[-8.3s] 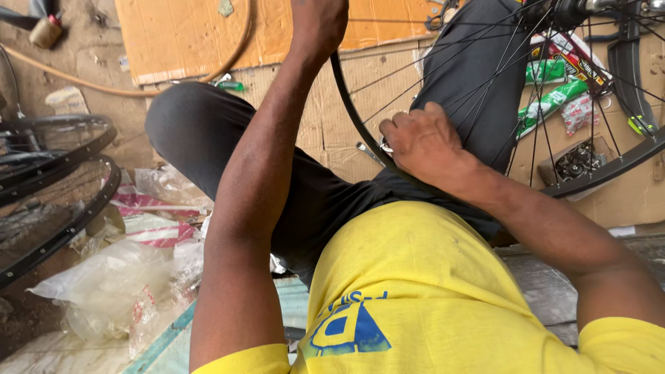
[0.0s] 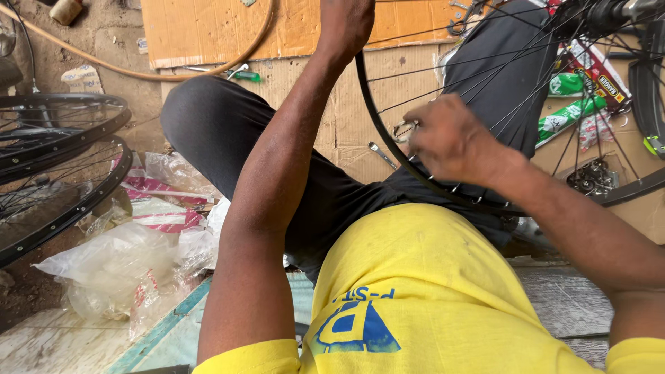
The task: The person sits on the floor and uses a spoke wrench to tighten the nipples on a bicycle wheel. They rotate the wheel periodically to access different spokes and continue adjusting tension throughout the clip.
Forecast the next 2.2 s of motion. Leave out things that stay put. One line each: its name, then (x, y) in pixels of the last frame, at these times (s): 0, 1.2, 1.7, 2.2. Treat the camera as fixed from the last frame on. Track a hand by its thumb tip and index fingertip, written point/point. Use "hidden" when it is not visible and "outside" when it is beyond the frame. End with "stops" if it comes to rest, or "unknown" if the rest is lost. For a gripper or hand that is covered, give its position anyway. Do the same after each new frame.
small round metal spoke wrench: (404, 132) (401, 138) (417, 113) (401, 134)
right hand: (416, 143)/(416, 143) (416, 133)/(410, 124) (414, 115)/(414, 110) (407, 132)/(398, 116)

